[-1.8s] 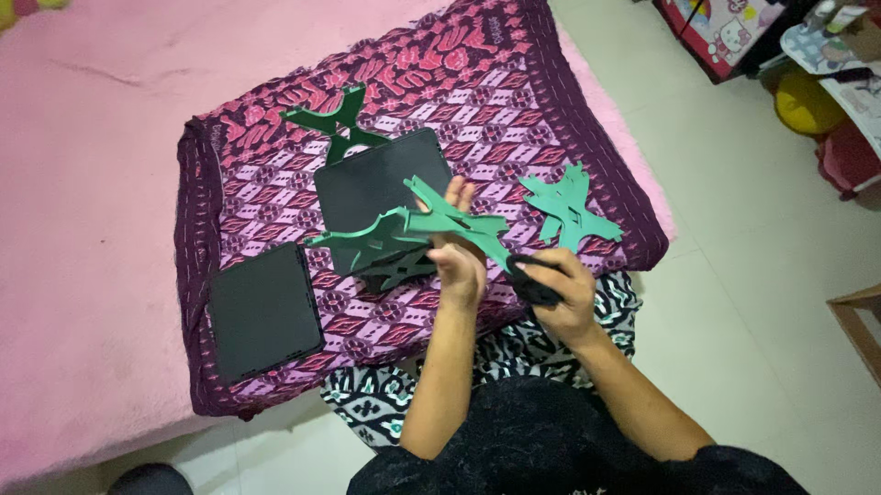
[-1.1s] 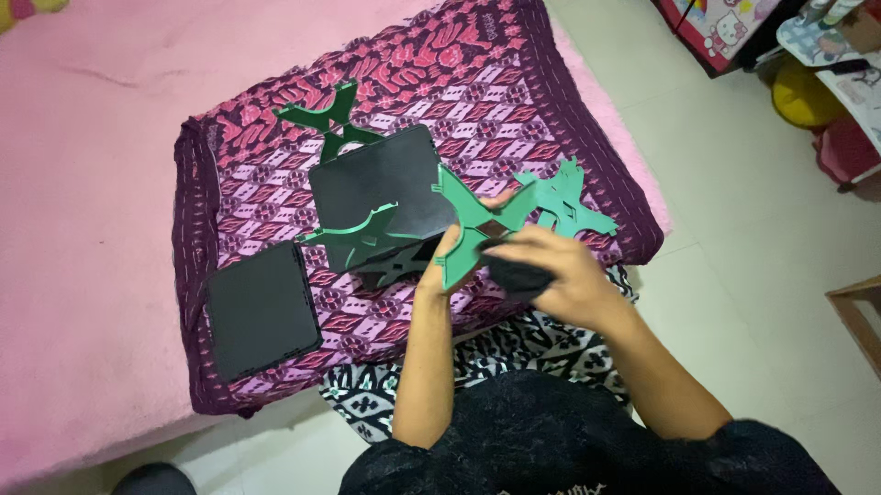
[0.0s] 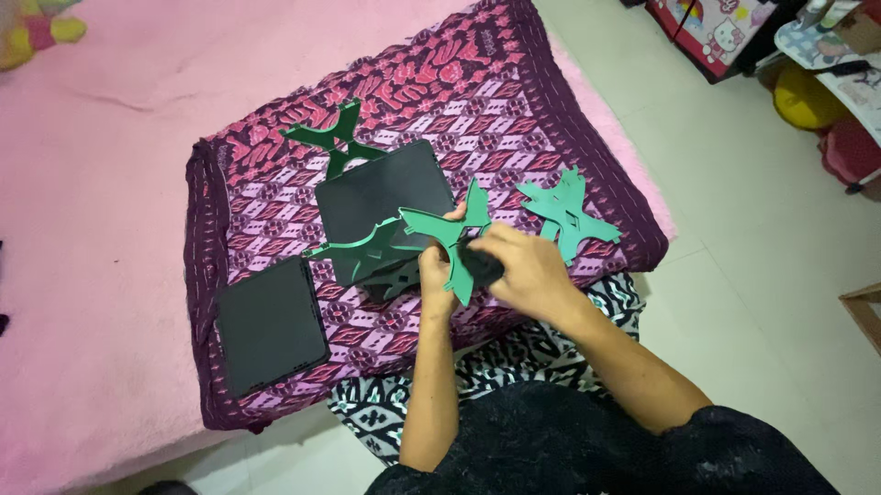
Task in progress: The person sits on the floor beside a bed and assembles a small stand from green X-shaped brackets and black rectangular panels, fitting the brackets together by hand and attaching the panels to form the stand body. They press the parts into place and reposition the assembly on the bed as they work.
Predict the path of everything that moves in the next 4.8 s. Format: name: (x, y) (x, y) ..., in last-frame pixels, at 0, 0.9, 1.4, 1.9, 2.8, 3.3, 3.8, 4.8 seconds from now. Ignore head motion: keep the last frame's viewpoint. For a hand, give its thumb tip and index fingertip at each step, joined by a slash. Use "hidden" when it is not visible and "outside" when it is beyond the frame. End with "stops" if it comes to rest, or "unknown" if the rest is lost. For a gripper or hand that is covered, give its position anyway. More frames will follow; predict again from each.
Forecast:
green X-shaped bracket: (454, 234) (472, 260) (460, 266) (464, 262) (466, 262) (464, 263) (474, 285) (452, 265)
black cloth: (482, 265) (499, 241) (505, 259) (496, 266) (484, 261) (486, 265) (467, 246) (474, 262)
left hand: (475, 245)/(461, 211) (494, 284)/(472, 233) (483, 289)/(462, 242) (490, 284)/(472, 236) (484, 279)/(476, 253) (484, 280)/(474, 239) (491, 292)/(483, 264) (469, 275)/(453, 239)
right hand: (480, 269)/(472, 248) (506, 249)/(486, 222) (529, 268)/(488, 236) (506, 274)/(469, 243) (496, 265)/(472, 239) (502, 278)/(468, 259) (484, 259)/(454, 234) (494, 272)/(461, 251)

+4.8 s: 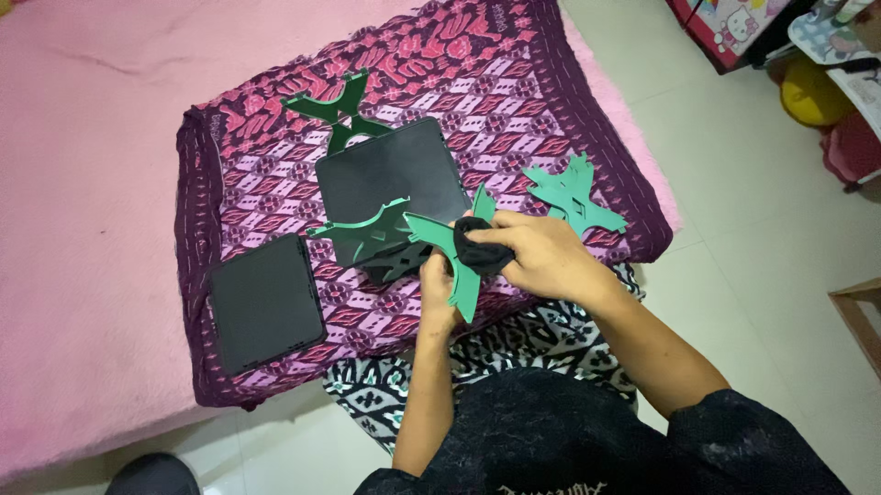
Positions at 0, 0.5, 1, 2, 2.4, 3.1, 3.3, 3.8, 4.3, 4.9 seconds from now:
green X-shaped bracket: (457, 250) (451, 234) (428, 243) (424, 246) (442, 253) (434, 252) (446, 258) (436, 258) (451, 255) (447, 252)
black cloth: (482, 247) (480, 285) (508, 253) (501, 259) (491, 263) (501, 270) (497, 273) (507, 256) (501, 265) (508, 236)
left hand: (474, 260)/(459, 224) (473, 248)/(439, 213) (427, 245)/(415, 221) (436, 254)/(413, 219) (462, 267)/(437, 230) (457, 265)/(426, 228) (463, 268)/(445, 234) (464, 273)/(426, 238) (461, 263)/(440, 231) (458, 266)/(437, 232)
right hand: (502, 259)/(470, 236) (507, 302)/(459, 275) (517, 264)/(491, 243) (520, 273)/(485, 250) (485, 276)/(465, 258) (504, 282)/(480, 263) (488, 284)/(470, 266) (527, 276)/(491, 248) (492, 276)/(472, 258) (512, 247)/(487, 224)

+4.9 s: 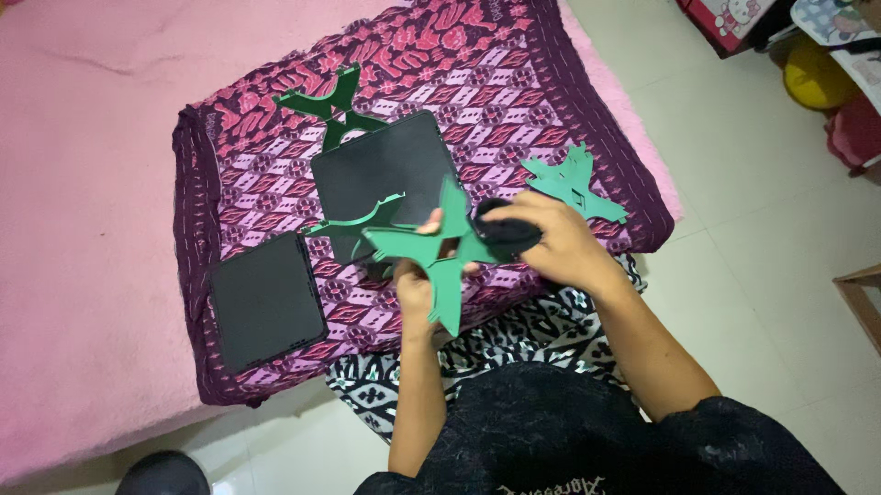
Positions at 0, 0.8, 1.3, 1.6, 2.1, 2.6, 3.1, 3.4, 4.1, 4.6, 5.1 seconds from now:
green X-shaped bracket: (446, 247) (456, 261) (455, 258) (455, 262) (458, 253) (462, 247) (464, 240) (460, 237) (459, 262) (462, 261) (467, 257)
black cloth: (507, 230) (498, 250) (493, 252) (500, 252) (513, 226) (503, 234) (511, 233) (493, 258) (526, 214) (524, 253) (509, 250)
left hand: (457, 261)/(435, 227) (486, 284)/(456, 231) (492, 279)/(465, 230) (480, 283)/(452, 236) (481, 276)/(456, 226) (497, 263)/(467, 215) (496, 264)/(466, 210) (476, 250)/(456, 208) (482, 286)/(458, 234) (484, 288)/(463, 234) (492, 282)/(471, 230)
right hand: (510, 241)/(485, 218) (514, 260)/(472, 233) (491, 272)/(474, 241) (509, 260)/(477, 237) (512, 244)/(492, 216) (494, 255)/(486, 215) (503, 244)/(494, 218) (499, 277)/(467, 246) (537, 230)/(504, 201) (533, 272)/(496, 243) (534, 271)/(481, 240)

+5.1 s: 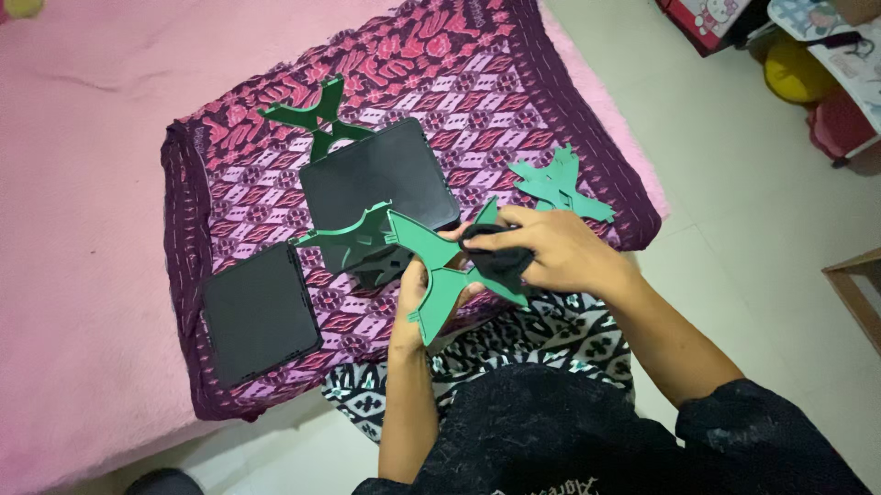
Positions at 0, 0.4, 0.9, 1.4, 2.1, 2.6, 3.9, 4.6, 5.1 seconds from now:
green X-shaped bracket: (456, 261) (456, 254) (457, 234) (451, 225) (434, 233) (413, 228) (406, 228) (421, 228) (408, 227)
black cloth: (497, 253) (511, 214) (512, 195) (490, 198) (482, 202) (476, 229) (493, 249) (453, 249) (443, 249)
left hand: (481, 285)/(459, 234) (477, 276)/(451, 228) (481, 255)/(456, 207) (474, 244)/(448, 195) (457, 254)/(429, 206) (439, 247)/(409, 204) (430, 248)/(396, 206) (435, 241)/(415, 199) (427, 240)/(406, 199)
right hand: (523, 272)/(468, 243) (513, 223)/(487, 198) (511, 207)/(486, 185) (490, 211)/(465, 191) (482, 210)/(454, 185) (483, 239)/(448, 216) (490, 261)/(466, 236) (459, 262)/(430, 233) (454, 259)/(420, 239)

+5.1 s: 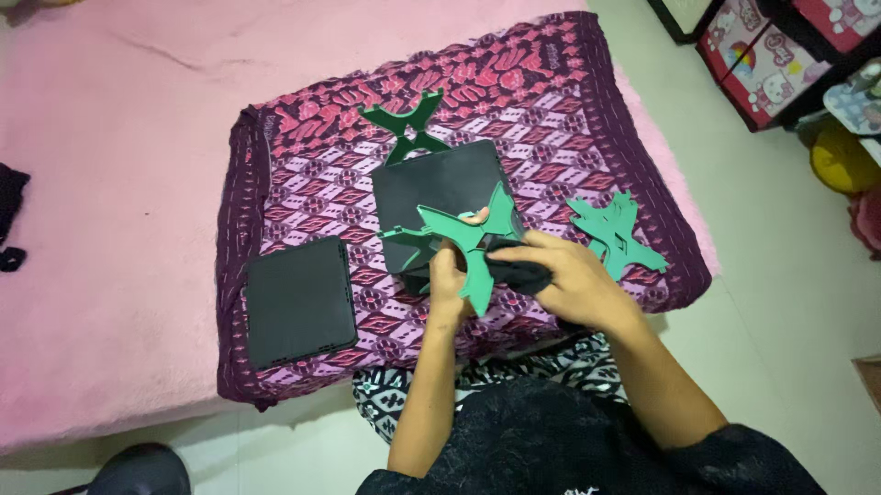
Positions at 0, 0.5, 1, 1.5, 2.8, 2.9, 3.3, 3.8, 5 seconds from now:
green X-shaped bracket: (478, 242) (487, 250) (474, 255) (487, 256) (503, 238) (495, 235) (498, 207) (470, 169) (464, 180)
black cloth: (519, 268) (525, 265) (504, 253) (541, 242) (528, 288) (527, 307) (573, 255) (583, 253) (583, 253)
left hand: (493, 259)/(481, 216) (506, 272)/(490, 226) (496, 268)/(479, 229) (513, 279)/(485, 232) (502, 235)/(505, 211) (488, 225)/(498, 207) (507, 203)/(496, 181) (469, 153)/(458, 144) (457, 166)/(452, 156)
right hand: (524, 281)/(496, 255) (526, 280)/(497, 251) (509, 266)/(472, 236) (536, 245)/(511, 226) (536, 306)/(514, 264) (540, 334)/(512, 285) (560, 276)/(571, 238) (515, 177)/(501, 176) (487, 168)/(478, 160)

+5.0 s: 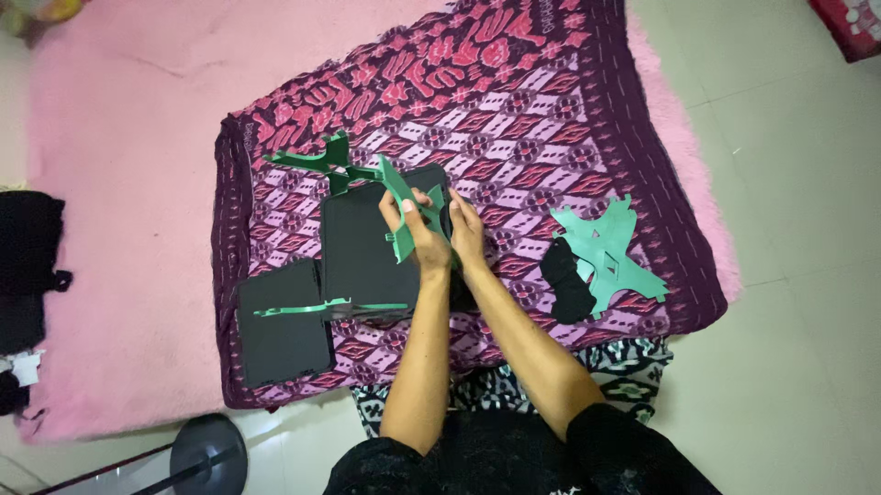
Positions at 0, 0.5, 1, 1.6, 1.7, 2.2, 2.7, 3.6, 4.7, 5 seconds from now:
green X-shaped bracket: (414, 213) (408, 209) (420, 213) (435, 204) (434, 204) (454, 200) (471, 191) (467, 186) (440, 154) (439, 158)
black stand with green brackets: (385, 245) (385, 245) (385, 245) (385, 245) (385, 245) (385, 245) (393, 247) (397, 248) (410, 259) (410, 260)
left hand: (402, 201)/(402, 184) (396, 198)/(406, 189) (411, 198)/(418, 180) (449, 195)/(440, 177) (449, 200)/(442, 178) (458, 329)/(461, 313) (308, 251)/(315, 238) (334, 249)/(346, 232) (340, 302)/(344, 282) (292, 213)/(331, 199)
right hand: (451, 186)/(445, 171) (438, 198)/(440, 179) (467, 190)/(446, 177) (457, 185)/(439, 167) (454, 192)/(446, 168) (461, 235)/(467, 194) (462, 238)/(476, 205) (453, 241)/(478, 206) (454, 298)/(502, 259) (469, 293)/(504, 255)

